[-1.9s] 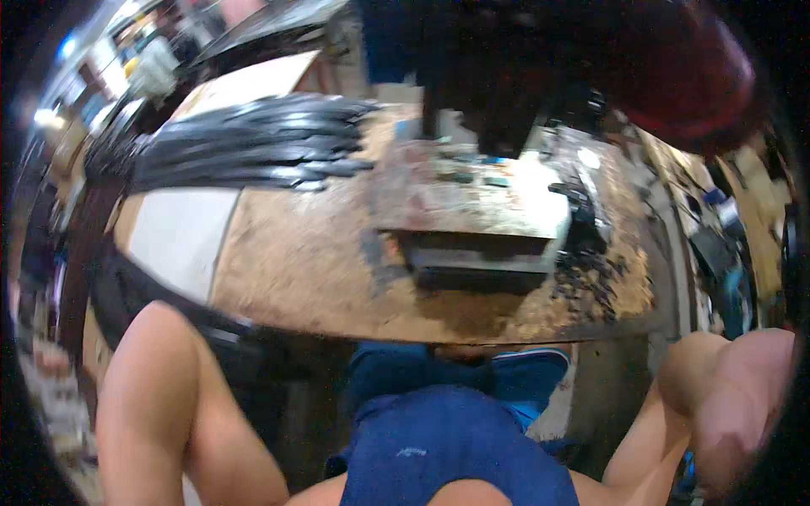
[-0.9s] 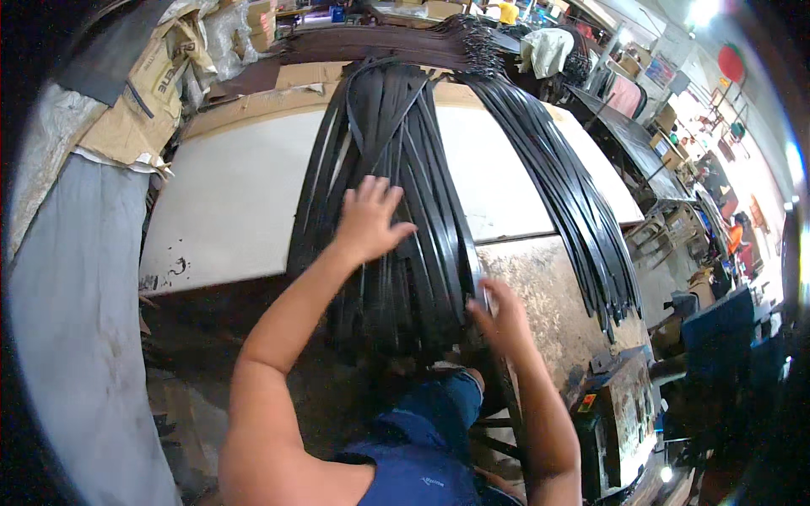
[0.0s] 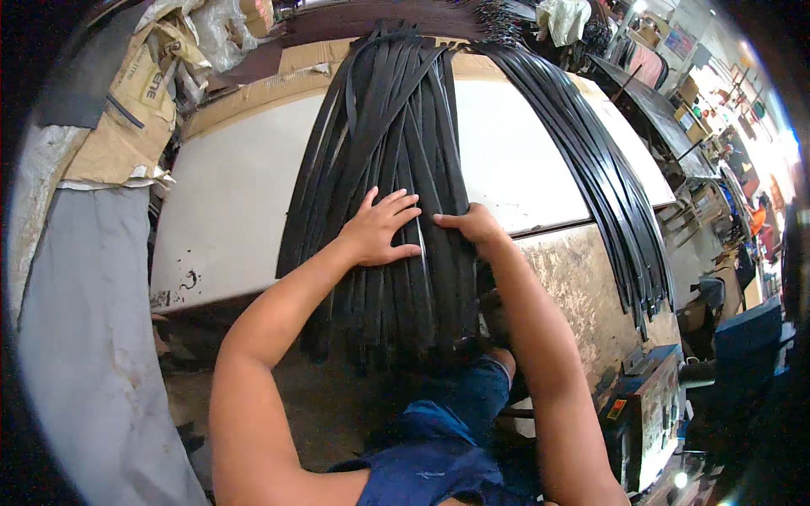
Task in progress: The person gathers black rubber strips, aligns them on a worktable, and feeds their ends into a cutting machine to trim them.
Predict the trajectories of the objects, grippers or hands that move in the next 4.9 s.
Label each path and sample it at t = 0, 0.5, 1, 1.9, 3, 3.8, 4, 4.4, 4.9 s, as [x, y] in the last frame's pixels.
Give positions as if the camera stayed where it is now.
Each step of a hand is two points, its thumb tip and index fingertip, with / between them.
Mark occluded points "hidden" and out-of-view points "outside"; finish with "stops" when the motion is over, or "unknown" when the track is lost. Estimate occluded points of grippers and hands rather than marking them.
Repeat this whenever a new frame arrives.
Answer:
bundle of black rubber strips: [445, 196] [451, 193] [496, 206] [490, 297] [532, 313] [574, 388] [612, 412] [609, 437] [628, 315]
left hand: [415, 253]/[416, 211] [434, 220]/[437, 199] [434, 219]/[434, 204] [490, 334]/[503, 337] [526, 350]/[514, 309] [573, 368]/[579, 364] [564, 308]/[576, 307] [573, 237]/[586, 237] [527, 1]/outside
right hand: [435, 220]/[452, 218] [442, 222]/[451, 214] [495, 217]/[495, 212] [501, 387]/[513, 364] [539, 415]/[546, 366] outside outside outside [635, 499]/[652, 486]

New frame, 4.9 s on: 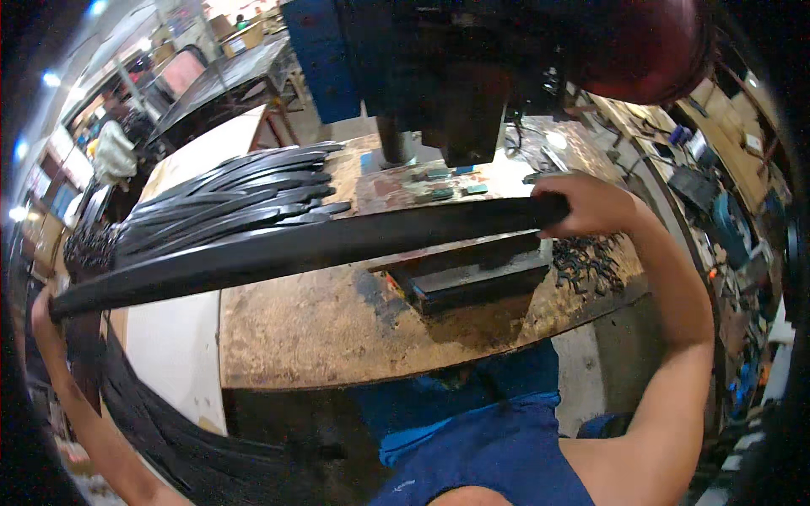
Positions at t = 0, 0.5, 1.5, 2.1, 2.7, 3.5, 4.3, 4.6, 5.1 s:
bundle of black rubber strips: [297, 249] [335, 264] [320, 263] [316, 266] [292, 273] stops
black rubber strip: hidden hidden hidden hidden [303, 242] [310, 220] stops
left hand: [53, 305]/[48, 283] [163, 327]/[163, 314] [337, 286]/[326, 257] [398, 264]/[379, 208] [431, 204]/[432, 193] [403, 206]/[408, 192] [414, 205]/[416, 190] stops
right hand: [548, 240]/[540, 206] [490, 242]/[478, 202] [494, 241]/[502, 215] [506, 236]/[494, 212] [490, 200]/[482, 191] [487, 231]/[473, 203] [505, 224]/[496, 190] [561, 224]/[555, 198] [567, 193]/[553, 181]

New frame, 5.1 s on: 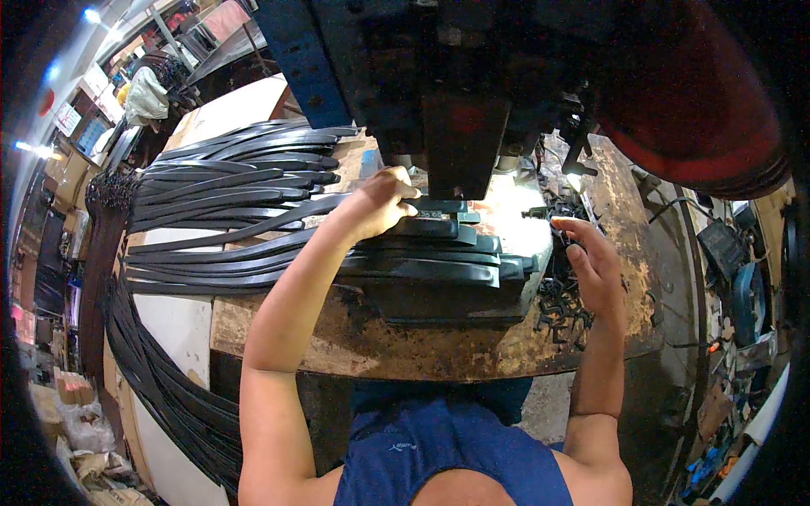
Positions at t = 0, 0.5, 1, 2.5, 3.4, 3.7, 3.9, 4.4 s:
black rubber strip: hidden hidden hidden [291, 237] [300, 219] [294, 219] stops
right hand: [567, 246]/[561, 223] [603, 168]/[568, 166] [573, 196]/[549, 211] [480, 233]/[479, 214] [486, 258]/[487, 222] [456, 271]/[457, 240] [458, 275]/[464, 239] [473, 267]/[486, 229]

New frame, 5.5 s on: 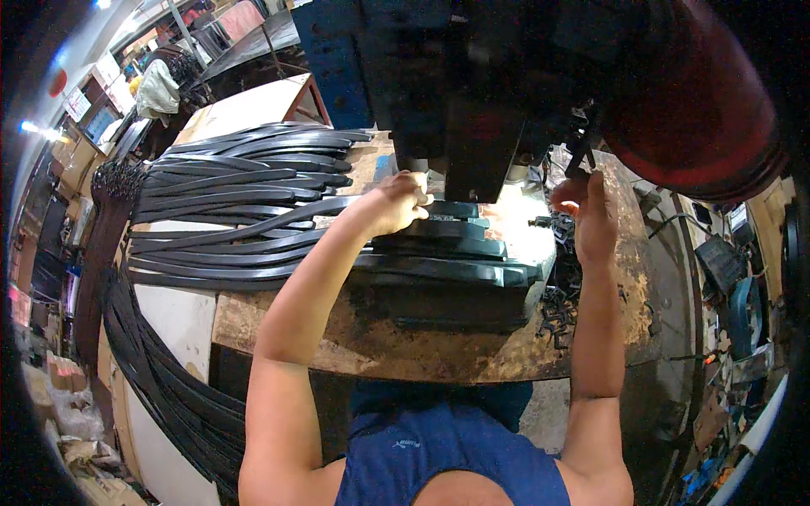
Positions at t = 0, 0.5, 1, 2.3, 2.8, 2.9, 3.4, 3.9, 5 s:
black rubber strip: [304, 213] [304, 215] [286, 218] hidden hidden hidden hidden hidden hidden
black rubber strip: hidden hidden hidden hidden [256, 357] [261, 339] [270, 269] [291, 245] [294, 211]
left hand: [425, 215]/[429, 205] [419, 211]/[427, 200] [378, 224]/[384, 193] unknown
right hand: [597, 177]/[564, 186] [477, 246]/[480, 230] [482, 248]/[486, 235] [511, 381]/[514, 366] [613, 418]/[618, 413] [619, 417]/[624, 408] [429, 294]/[426, 257] [504, 229]/[495, 218] [562, 236]/[564, 224]

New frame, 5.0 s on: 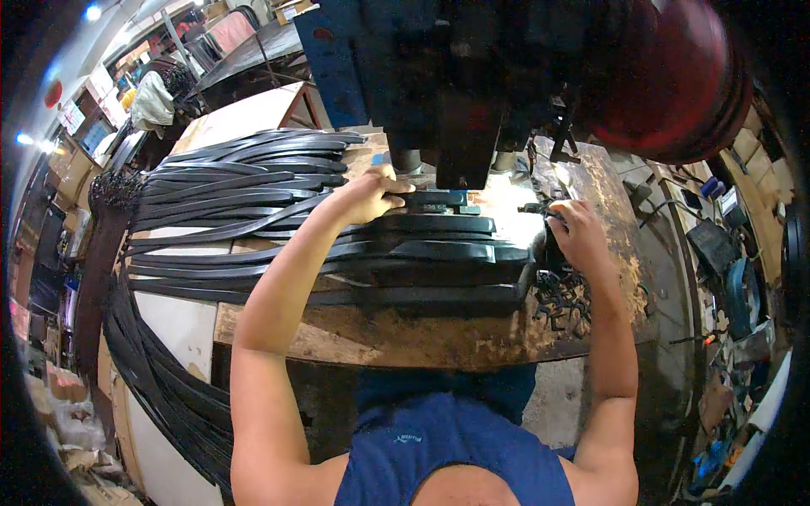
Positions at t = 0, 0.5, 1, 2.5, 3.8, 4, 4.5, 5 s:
black rubber strip: hidden hidden hidden hidden [309, 243] [306, 242] [300, 221] [301, 215]
left hand: [400, 206]/[410, 192] [400, 207]/[411, 196] [410, 208]/[420, 193] [414, 208]/[422, 194] [433, 226]/[439, 210] [430, 225]/[439, 203] [413, 209]/[419, 196] [414, 206]/[420, 196]
right hand: [551, 221]/[551, 210] [481, 225]/[470, 207] [480, 224]/[470, 204] [583, 159]/[555, 163] [521, 219]/[522, 209] [498, 228]/[499, 213] [484, 218]/[479, 204] [482, 220]/[478, 207]

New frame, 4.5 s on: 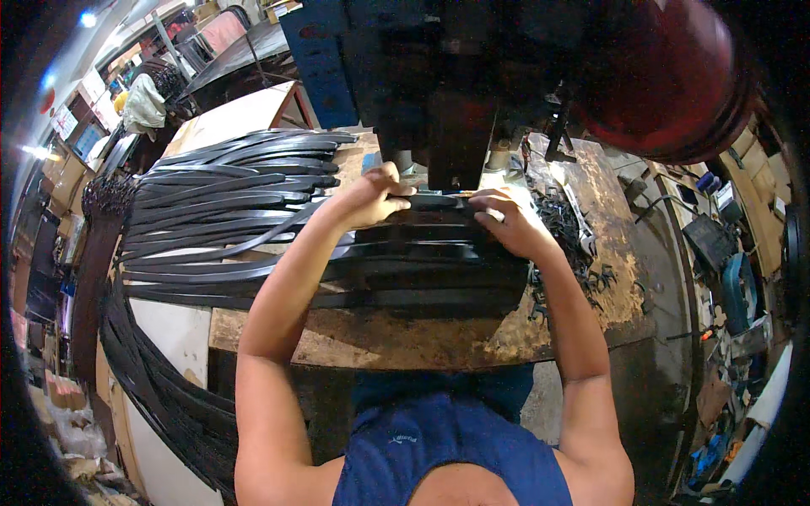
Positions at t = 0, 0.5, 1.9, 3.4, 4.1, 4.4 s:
right hand: [480, 217]/[475, 202] [478, 219]/[474, 206] [509, 214]/[506, 211] [472, 221]/[467, 203] [478, 222]/[475, 203] [538, 206]/[532, 199]

